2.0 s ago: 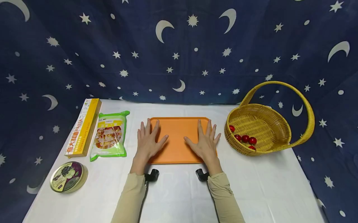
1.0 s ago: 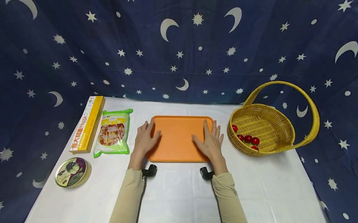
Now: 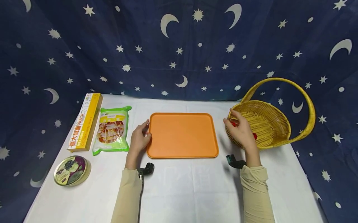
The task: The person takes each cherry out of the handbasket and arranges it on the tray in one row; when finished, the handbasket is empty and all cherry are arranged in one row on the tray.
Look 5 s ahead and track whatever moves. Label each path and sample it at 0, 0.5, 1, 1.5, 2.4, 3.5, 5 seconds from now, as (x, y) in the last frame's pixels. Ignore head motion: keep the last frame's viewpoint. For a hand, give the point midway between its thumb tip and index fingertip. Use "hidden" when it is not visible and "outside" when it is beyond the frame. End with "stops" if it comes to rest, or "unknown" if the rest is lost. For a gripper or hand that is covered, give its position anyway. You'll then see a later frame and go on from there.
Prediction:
dark red cherry: (255, 136) (255, 136) (253, 137) (252, 136) (241, 115) (168, 118) (163, 116)
right hand: (229, 115) (250, 122) (256, 131) (253, 135) (244, 112) (168, 118) (165, 114)

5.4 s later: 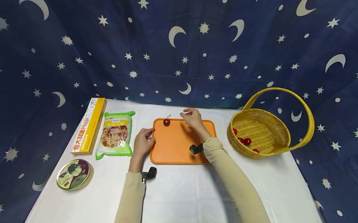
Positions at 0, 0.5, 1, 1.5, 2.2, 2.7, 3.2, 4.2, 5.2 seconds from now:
red cherry: (235, 132) (235, 132) (235, 132) (235, 132) (235, 129) (235, 124) (213, 120) (178, 120) (172, 122)
right hand: (183, 112) (213, 109) (242, 115) (240, 128) (237, 130) (238, 123) (215, 119) (179, 121) (175, 122)

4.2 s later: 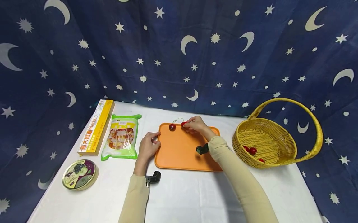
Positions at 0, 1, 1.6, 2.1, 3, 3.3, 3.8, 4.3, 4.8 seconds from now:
right hand: (186, 126) (182, 126) (181, 127) (185, 126) (227, 120) (241, 122) (249, 133) (246, 143) (244, 146)

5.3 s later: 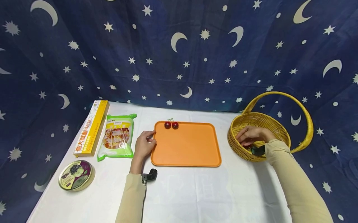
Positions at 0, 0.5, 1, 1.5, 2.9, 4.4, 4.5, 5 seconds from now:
red cherry: (241, 136) (241, 133) (242, 123) (236, 118) (180, 125) stops
right hand: (239, 142) (244, 132) (245, 122) (238, 116) (182, 126) (216, 119) (221, 118) (243, 122)

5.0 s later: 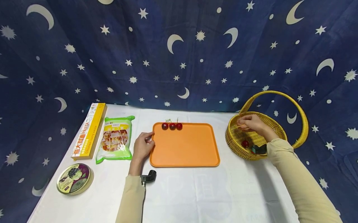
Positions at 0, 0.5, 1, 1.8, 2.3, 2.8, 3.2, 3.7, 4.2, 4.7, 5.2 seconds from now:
red cherry: (245, 144) (245, 144) (237, 136) (235, 134) (234, 120) (221, 116) (206, 118) (190, 123) (185, 126) stops
right hand: (240, 121) (243, 133) (234, 134) (235, 133) (236, 120) (223, 116) (208, 118) (192, 123) (187, 125) stops

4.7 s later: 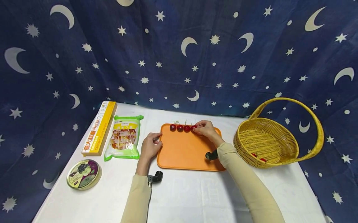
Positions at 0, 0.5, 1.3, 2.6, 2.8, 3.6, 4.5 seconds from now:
right hand: (195, 128) (197, 128) (197, 129) (240, 119) (249, 125) (256, 146) (253, 153)

